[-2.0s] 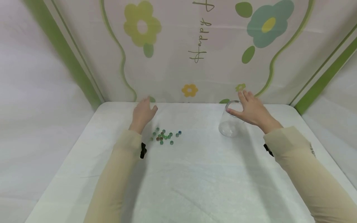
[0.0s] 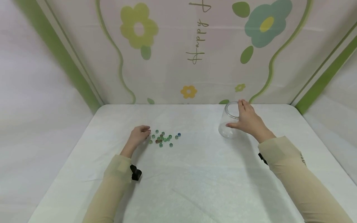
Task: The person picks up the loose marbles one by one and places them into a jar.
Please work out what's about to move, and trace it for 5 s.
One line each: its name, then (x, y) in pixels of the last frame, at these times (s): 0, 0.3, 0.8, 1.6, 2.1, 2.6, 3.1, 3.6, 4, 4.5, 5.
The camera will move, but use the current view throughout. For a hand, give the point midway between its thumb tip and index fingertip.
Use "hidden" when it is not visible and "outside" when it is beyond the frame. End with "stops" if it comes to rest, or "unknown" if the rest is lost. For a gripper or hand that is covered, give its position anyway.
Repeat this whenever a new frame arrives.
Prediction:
clear plastic jar: (230, 120) (230, 120) (230, 120) (228, 120) (220, 120) (208, 123) (200, 124) stops
green glass marble: (153, 136) (153, 136) (153, 136) (153, 136) (152, 135) (151, 132) (155, 127) (164, 122) (174, 115) (187, 112) (193, 110)
left hand: (148, 130) (150, 131) (152, 133) (151, 133) (150, 132) (149, 129) (152, 124) (161, 119) (171, 114) (185, 110) (192, 108)

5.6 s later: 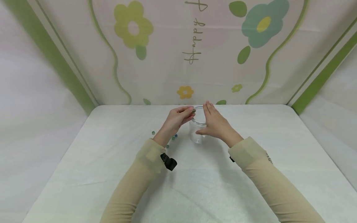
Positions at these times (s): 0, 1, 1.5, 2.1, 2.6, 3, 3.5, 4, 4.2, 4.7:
green glass marble: (194, 111) hidden hidden hidden hidden hidden hidden (199, 120) hidden hidden
left hand: (193, 108) (192, 107) (191, 109) (190, 107) (191, 106) (196, 108) (198, 108) (197, 107) (196, 107) (180, 107)

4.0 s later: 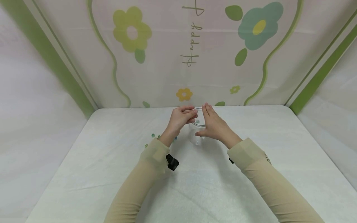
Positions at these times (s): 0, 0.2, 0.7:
left hand: (196, 109) (194, 109) (178, 109)

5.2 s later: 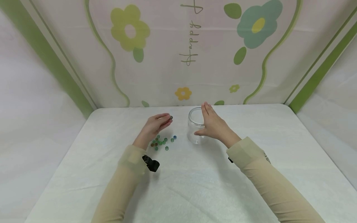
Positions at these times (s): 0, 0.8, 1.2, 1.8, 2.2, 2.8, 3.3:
green glass marble: (171, 117) (189, 114) (191, 112) (192, 112) (193, 113) hidden hidden
left hand: (168, 116) (187, 111) (190, 110) (191, 109) (192, 110) (188, 110) (177, 114)

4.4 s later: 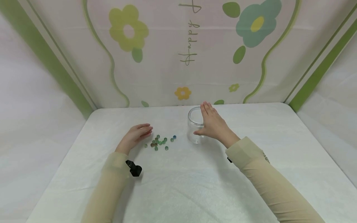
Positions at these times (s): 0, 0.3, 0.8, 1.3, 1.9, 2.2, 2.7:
yellow-green glass marble: (146, 146) (146, 146) (146, 146) (146, 146) (145, 145) (147, 139) (153, 129)
left hand: (148, 127) (143, 133) (142, 140) (145, 144) (145, 143) (146, 138) (151, 128)

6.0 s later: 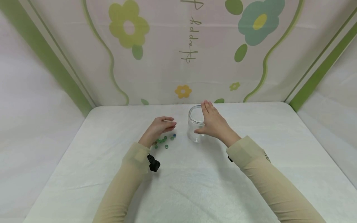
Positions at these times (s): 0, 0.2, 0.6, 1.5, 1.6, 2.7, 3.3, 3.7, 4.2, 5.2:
blue glass marble: (175, 135) (175, 135) (175, 135) (175, 135) (175, 135) (175, 135) (175, 134) (175, 131) (178, 124) (188, 111)
left hand: (174, 121) (173, 124) (173, 128) (175, 132) (175, 132) (175, 132) (175, 131) (175, 128) (176, 121) (185, 109)

